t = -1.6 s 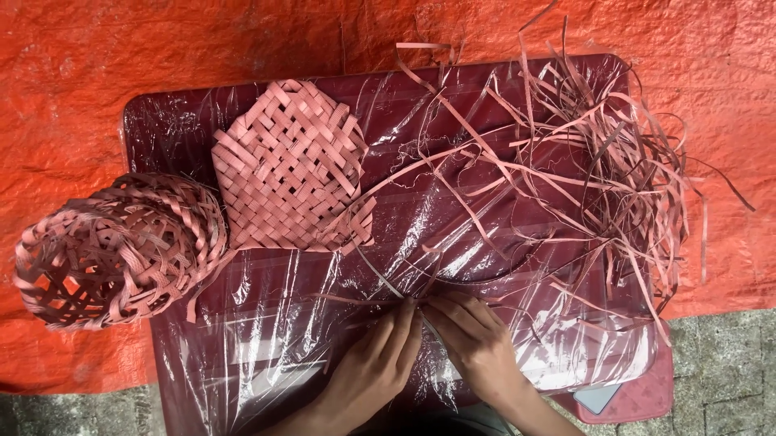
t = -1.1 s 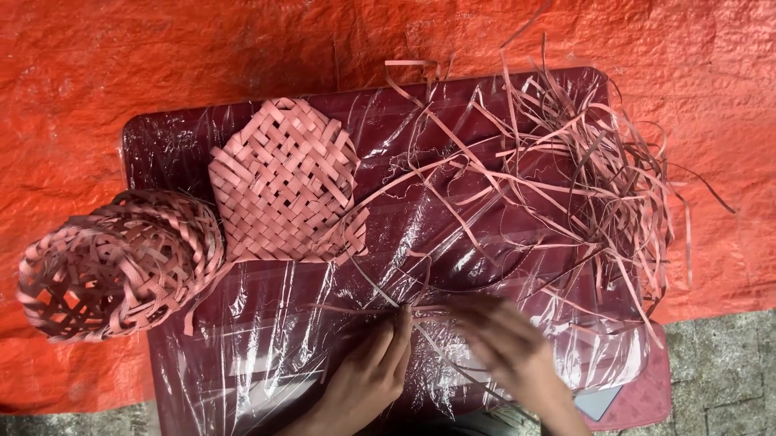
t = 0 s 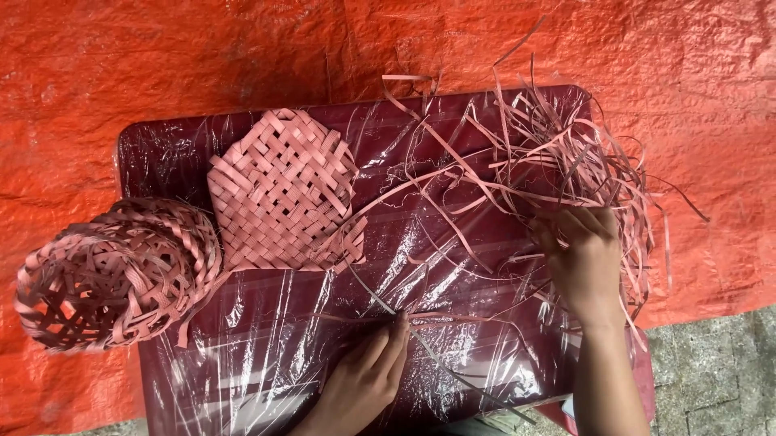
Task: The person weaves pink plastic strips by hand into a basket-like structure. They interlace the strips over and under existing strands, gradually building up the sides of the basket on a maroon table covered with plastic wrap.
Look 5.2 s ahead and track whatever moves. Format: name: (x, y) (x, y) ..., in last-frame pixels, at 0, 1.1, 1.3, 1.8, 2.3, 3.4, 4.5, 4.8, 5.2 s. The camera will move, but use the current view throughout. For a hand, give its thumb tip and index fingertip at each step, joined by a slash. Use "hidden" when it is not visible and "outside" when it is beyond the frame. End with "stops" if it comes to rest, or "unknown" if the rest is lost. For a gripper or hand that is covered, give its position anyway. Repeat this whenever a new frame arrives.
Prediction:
pink plastic strip: (464, 166) (535, 206) (571, 240) (495, 253) (542, 247) (448, 290) (419, 311) (412, 304) (422, 309)
right hand: (532, 228)/(536, 214) (600, 267)/(601, 264) (654, 306)/(664, 306) (548, 304)/(545, 282) (576, 326)/(570, 308) (473, 337)/(467, 302) (445, 357)/(429, 325) (447, 357)/(428, 324) (472, 342)/(465, 332)

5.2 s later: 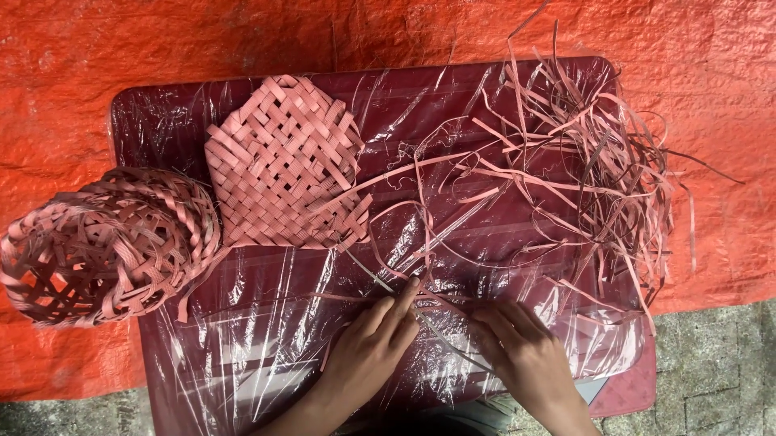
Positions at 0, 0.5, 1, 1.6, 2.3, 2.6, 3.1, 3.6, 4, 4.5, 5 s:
left hand: (397, 331)/(406, 325) (402, 330)/(406, 327) (396, 337)/(407, 326) (397, 328)/(408, 325) (401, 322)/(408, 322) (398, 320)/(406, 323) (398, 320)/(406, 317) (398, 318)/(406, 318) (398, 317)/(406, 317) (398, 315)/(405, 320) (417, 334)/(411, 321)
right hand: (477, 327)/(471, 316) (478, 326)/(476, 328) (480, 339)/(462, 328) (475, 361)/(461, 347) (460, 347)/(450, 349) (457, 345)/(447, 350) (454, 341)/(447, 343) (446, 344)/(446, 342) (436, 333)/(448, 334) (437, 327)/(440, 321) (442, 338)/(442, 338)

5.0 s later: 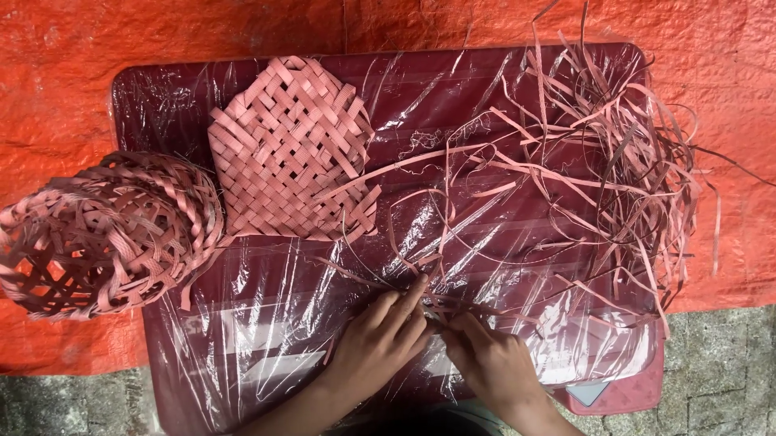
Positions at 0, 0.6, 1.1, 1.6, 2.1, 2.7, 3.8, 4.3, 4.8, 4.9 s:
pink plastic strip: (432, 296) (432, 301) (434, 302) (435, 305) (434, 309) (434, 313) (443, 309) (434, 296) stops
left hand: (426, 332)/(420, 318) (411, 327)/(417, 326) (401, 323)/(415, 321) (401, 319)/(422, 310) (400, 320)/(421, 315) (400, 321)/(424, 306) (426, 311)/(433, 280) (422, 319)/(427, 283) (424, 322)/(420, 289) (424, 320)/(419, 289)
right hand: (451, 337)/(451, 336) (449, 346)/(438, 339) (452, 338)/(444, 334) (452, 338)/(444, 331) (448, 336)/(444, 323) (440, 332)/(440, 317) (460, 338)/(453, 316) (465, 326)/(444, 299) (462, 330)/(441, 298) (457, 332)/(444, 301)

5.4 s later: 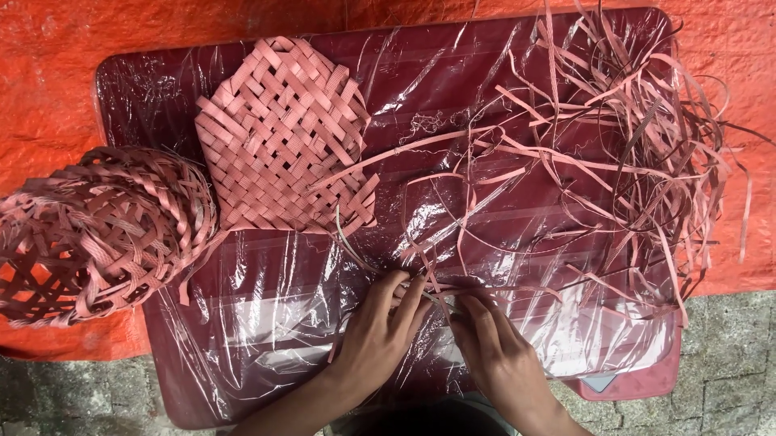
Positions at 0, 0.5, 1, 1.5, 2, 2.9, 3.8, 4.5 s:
pink plastic strip: (439, 293) (441, 295) (440, 294) (441, 294) (440, 292) (441, 296) (421, 291) (416, 299)
left hand: (425, 311)/(419, 278) (411, 317)/(425, 285) (429, 310)/(418, 278) (429, 313)/(408, 276) (430, 313)/(415, 283) (430, 304)/(416, 284) (394, 304)/(398, 287) (391, 309)/(397, 279)
right hand: (453, 328)/(463, 302) (456, 325)/(454, 291) (455, 323)/(451, 284) (457, 322)/(451, 283) (460, 324)/(453, 285) (457, 323)/(450, 286) (470, 320)/(438, 286) (502, 330)/(436, 289)

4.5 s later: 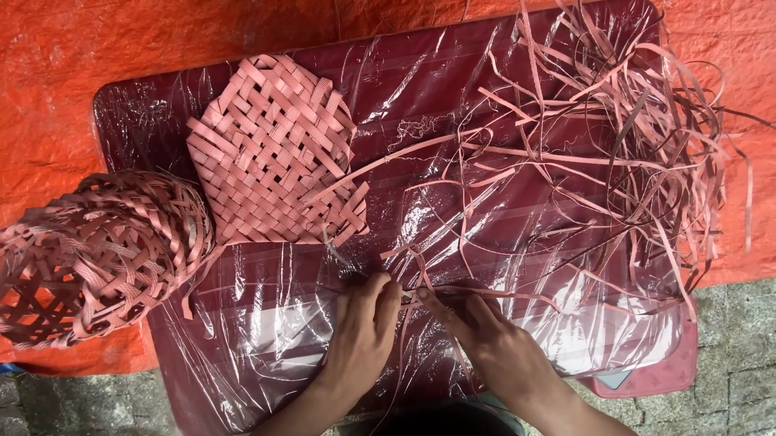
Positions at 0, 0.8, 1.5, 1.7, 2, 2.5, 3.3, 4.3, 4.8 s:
pink plastic strip: (411, 304) (433, 299) stops
left hand: (388, 315)/(391, 285) (399, 326)/(408, 298) (392, 324)/(410, 290) (404, 320)/(411, 285) (394, 336)/(415, 287) (403, 325)/(413, 287) (406, 320)/(415, 275) (415, 319)/(415, 276) (413, 320)/(416, 276)
right hand: (498, 331)/(428, 294) (450, 321)/(440, 286) (437, 319)/(427, 285) (435, 321)/(426, 285) (437, 323)/(428, 287) (434, 326)/(432, 285) (449, 321)/(429, 287) (460, 331)/(457, 322) (454, 331)/(442, 314)

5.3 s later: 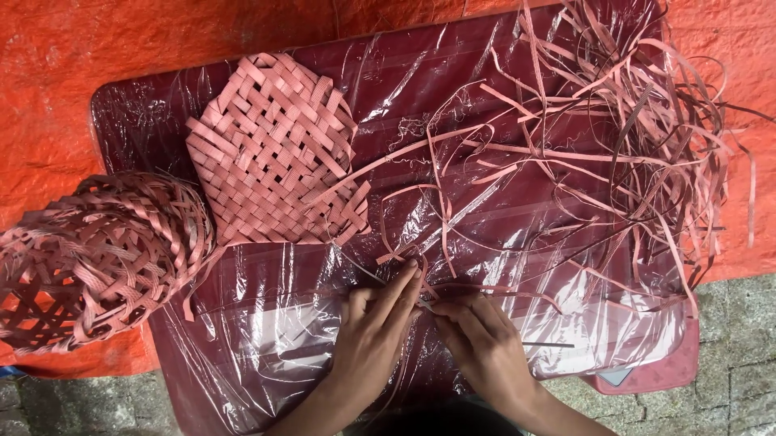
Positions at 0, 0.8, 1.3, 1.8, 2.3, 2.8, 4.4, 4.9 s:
long pink strip with dark underside: hidden hidden hidden (579, 161) (577, 193) (765, 284) hidden hidden
left hand: (415, 319)/(419, 273) (411, 314)/(422, 286) stops
right hand: (437, 321)/(435, 311) (467, 341)/(453, 322) (573, 301)/(582, 286) (566, 186)/(573, 154) (594, 208)/(588, 210) outside unknown

